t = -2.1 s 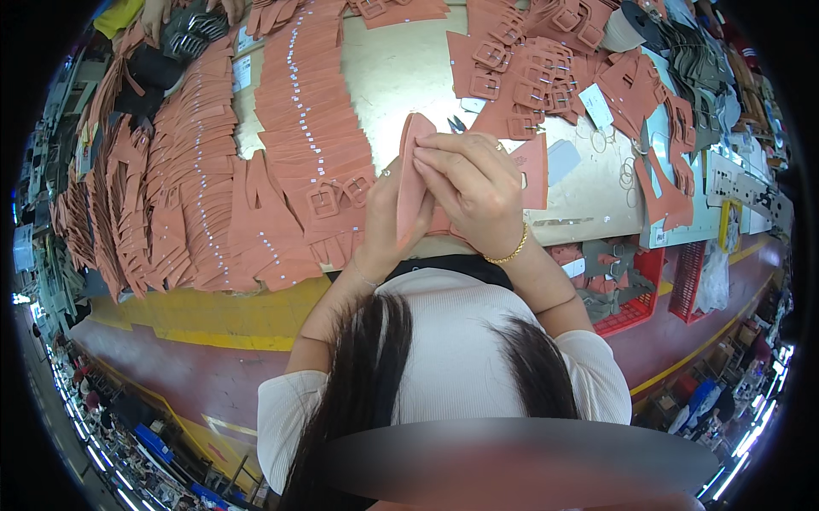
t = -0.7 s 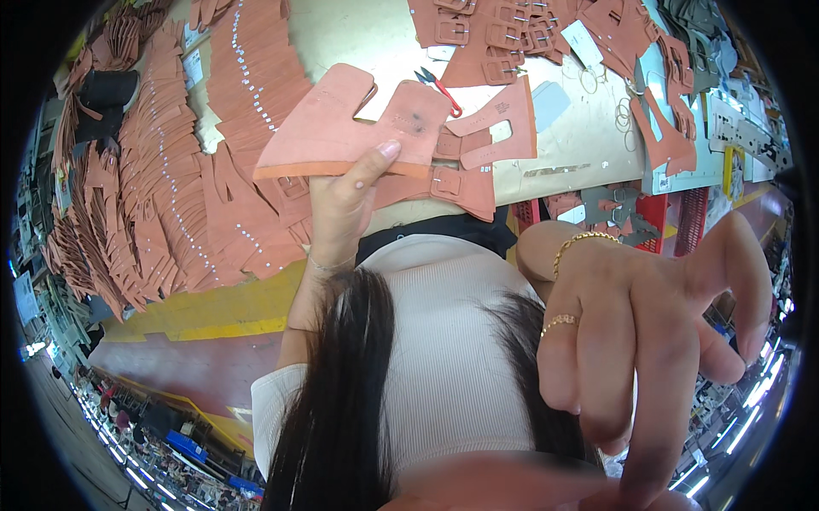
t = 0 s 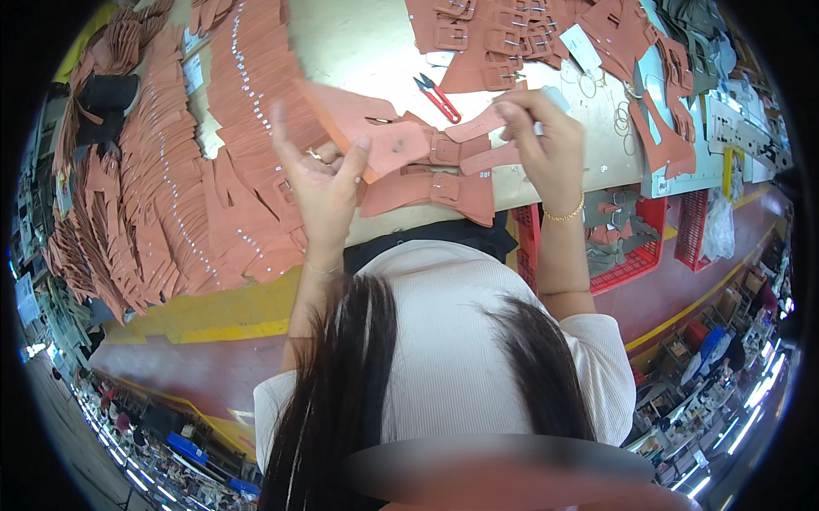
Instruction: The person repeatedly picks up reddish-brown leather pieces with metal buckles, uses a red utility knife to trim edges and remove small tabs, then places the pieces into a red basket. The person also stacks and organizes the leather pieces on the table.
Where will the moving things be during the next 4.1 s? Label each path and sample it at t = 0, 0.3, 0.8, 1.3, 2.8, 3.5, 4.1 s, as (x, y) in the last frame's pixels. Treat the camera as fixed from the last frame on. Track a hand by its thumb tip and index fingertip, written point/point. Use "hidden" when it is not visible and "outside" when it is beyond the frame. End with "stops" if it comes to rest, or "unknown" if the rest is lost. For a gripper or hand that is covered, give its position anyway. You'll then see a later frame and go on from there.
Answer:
reddish-brown leather piece with two buckles: (362, 134) (377, 130) (354, 150) (387, 170) (382, 185) (386, 189) (386, 190)
reddish-brown leather piece with two straps: (493, 130) (492, 129) (495, 128) (487, 112) (465, 163) (450, 212) (452, 211)
left hand: (363, 141)/(318, 108) (370, 150)/(365, 128) (327, 119)/(331, 101) (362, 127)/(373, 110) (378, 176)/(365, 115) (381, 172)/(373, 129) (396, 156)/(384, 128)
right hand: (503, 113)/(501, 101) (495, 140)/(485, 122) (488, 144)/(482, 128) (506, 113)/(520, 103) (458, 111)/(446, 107) (420, 144)/(410, 142) (409, 133)/(403, 133)

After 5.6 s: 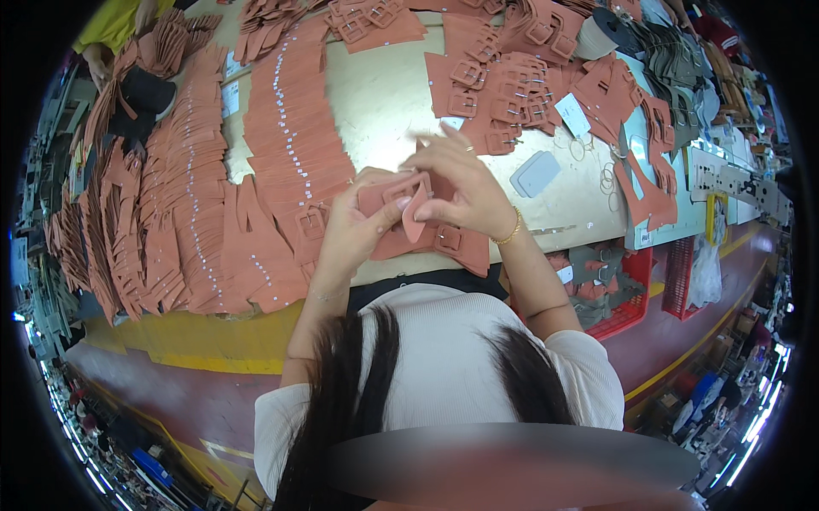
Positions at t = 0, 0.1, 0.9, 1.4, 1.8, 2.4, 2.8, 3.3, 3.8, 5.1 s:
reddish-brown leather piece with two buckles: (388, 204) (387, 208) (419, 257) (410, 245) (421, 244) (417, 197) (381, 182) (360, 184) (365, 201) (377, 179)
reddish-brown leather piece with two straps: (429, 211) (429, 217) (452, 237) (441, 227) (445, 223) (455, 215) (418, 220) (399, 223) (428, 229) (427, 208)
left hand: (404, 195)/(404, 179) (401, 201)/(410, 193) (401, 230)/(429, 235) (396, 208)/(426, 197) (416, 209)/(440, 201) (420, 219)/(429, 196) (393, 199)/(403, 190) (348, 204)/(385, 189) (354, 219)/(381, 189) (395, 211)/(401, 187)
right hand: (412, 206)/(420, 164) (411, 222)/(421, 190) (421, 181)/(405, 173) (424, 192)/(432, 190) (441, 207)/(427, 188) (440, 163)/(440, 151) (428, 181)/(416, 171) (382, 230)/(368, 201) (456, 218)/(445, 206) (433, 197)/(424, 186)

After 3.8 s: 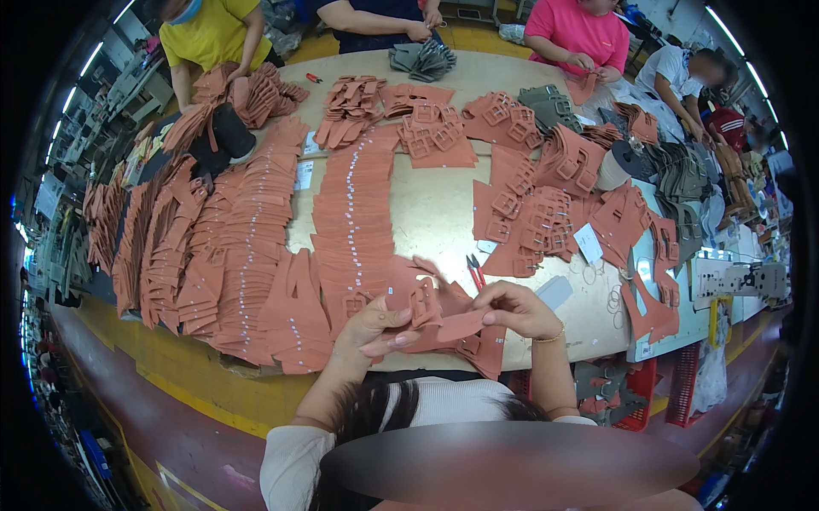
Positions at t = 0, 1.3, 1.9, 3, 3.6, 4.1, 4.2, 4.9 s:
reddish-brown leather piece with two buckles: (412, 296) (424, 281) (418, 269) (402, 242) (410, 256) (428, 289) stops
reddish-brown leather piece with two straps: (458, 327) (460, 311) (454, 298) (458, 268) (441, 289) (448, 324) (448, 319) (452, 316)
left hand: (402, 308)/(426, 290) (436, 308)/(442, 291) (444, 291)/(438, 275) (438, 267)/(429, 255) (434, 292)/(430, 273) (432, 317)/(438, 309) (430, 318)/(442, 304) (439, 312)/(451, 309)
right hand: (482, 321)/(475, 311) (466, 303)/(460, 293) (453, 302)/(460, 289) (466, 280)/(475, 273) (453, 292)/(454, 258) (463, 314)/(463, 309) (466, 313)/(466, 304) (459, 305)/(460, 297)

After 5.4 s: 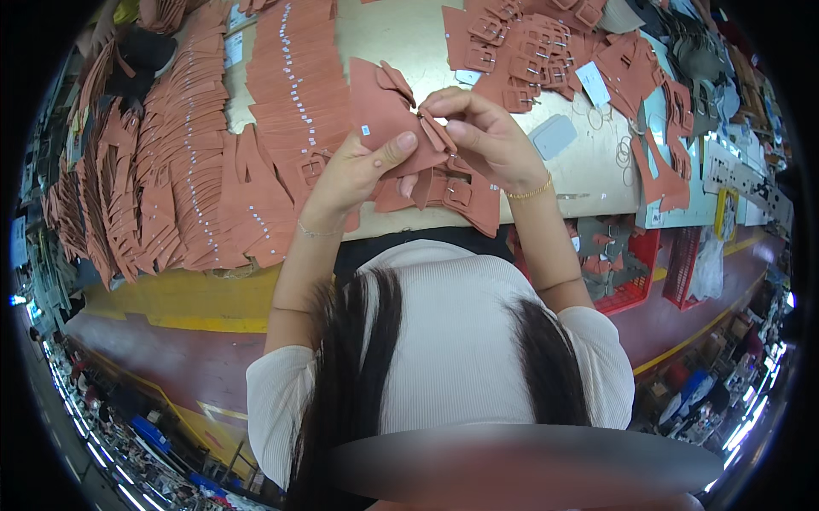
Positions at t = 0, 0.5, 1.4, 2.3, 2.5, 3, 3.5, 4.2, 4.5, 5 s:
reddish-brown leather piece with two buckles: (388, 118) (403, 120) (402, 165) (402, 165) hidden hidden hidden hidden hidden hidden
reddish-brown leather piece with two straps: (435, 143) (458, 163) (482, 190) stops
reddish-brown buckled leather upper: hidden hidden (682, 110) (682, 110) (682, 110) (694, 113) stops
flat reddish-brown leather upper: (627, 68) (627, 68) (627, 68) (627, 68) (627, 68) (627, 68) (627, 68) (624, 65) (609, 64) (609, 72)
left hand: (411, 136)/(427, 132) (419, 161)/(436, 130) (430, 172)/(419, 126) (461, 185)/(464, 147) stops
right hand: (451, 133)/(434, 114) (461, 117)/(466, 84) (521, 150)/(530, 140) (626, 80)/(636, 85) (632, 76)/(641, 80) (703, 123)/(707, 122) (609, 101)/(621, 97) (649, 70)/(656, 75) (632, 75)/(643, 77) (592, 101)/(602, 103)

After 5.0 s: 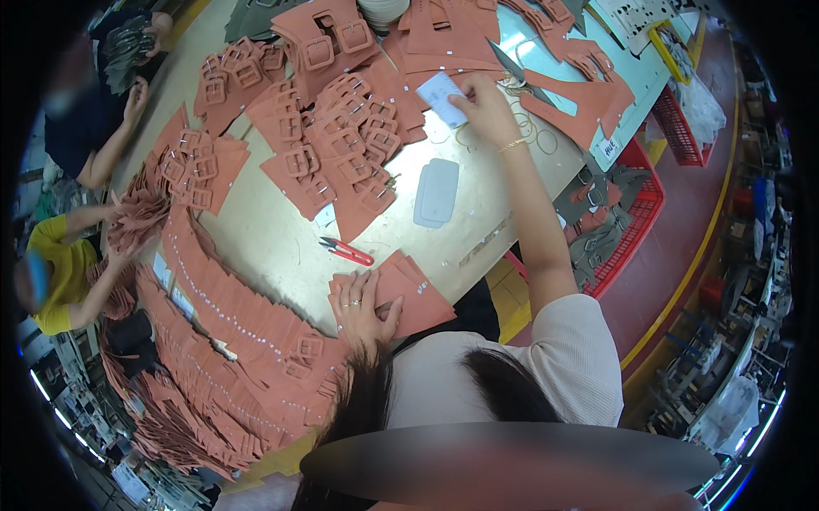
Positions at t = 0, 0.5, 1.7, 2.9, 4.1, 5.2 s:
reddish-brown leather piece with two buckles: hidden hidden hidden (368, 308) (330, 326) hidden
reddish-brown leather piece with two straps: (416, 295) (416, 295) (416, 295) (416, 300) (385, 349) hidden
stack of buckled reddish-brown leather uppers: (393, 298) (393, 298) (393, 298) (387, 303) (352, 341) (338, 301)
white paper card: (444, 98) (478, 119) (438, 121) stops
left hand: (397, 300)/(374, 272) (398, 299)/(375, 272) (398, 300)/(375, 271) (326, 303)/(316, 290) (326, 383)/(336, 319) (352, 341)/(322, 322)
right hand: (451, 102)/(463, 89) (492, 120)/(497, 114) (450, 111)/(456, 97) (383, 300)/(375, 259) (359, 367)/(342, 321) (536, 133)/(544, 134)

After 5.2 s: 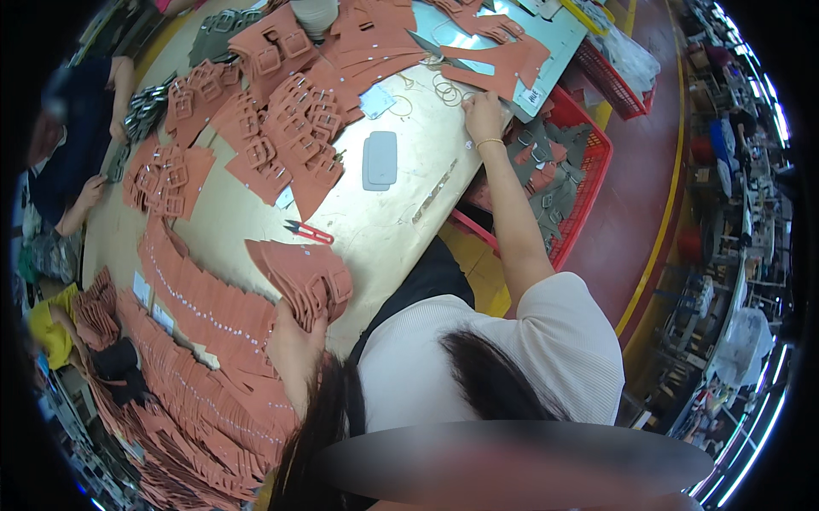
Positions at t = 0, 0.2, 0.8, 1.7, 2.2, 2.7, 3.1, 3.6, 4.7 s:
reddish-brown leather piece with two buckles: hidden hidden hidden hidden hidden (311, 265) (273, 253) hidden hidden
stack of buckled reddish-brown leather uppers: (305, 275) (327, 274) (340, 296) (275, 283) (318, 275) (313, 279) (290, 277) (295, 259) (360, 156)
thin rubber band: (467, 100) (463, 108) (316, 269) (343, 285) (342, 270) (342, 253) (338, 255) hidden hidden
left hand: (323, 313)/(292, 300) (334, 307)/(304, 286) (346, 312)/(318, 280) (282, 324)/(262, 307) (314, 284)/(288, 270) (309, 292)/(285, 278) (290, 291)/(273, 273) (281, 279)/(270, 259) (330, 252)/(318, 238)
right hand: (466, 102)/(473, 102) (462, 102)/(466, 104) (343, 295)/(322, 268) (361, 300)/(307, 248) (308, 227)/(324, 249) (327, 242)/(328, 238) (349, 246)/(344, 240) (355, 262)/(327, 230) (383, 164)/(373, 126)

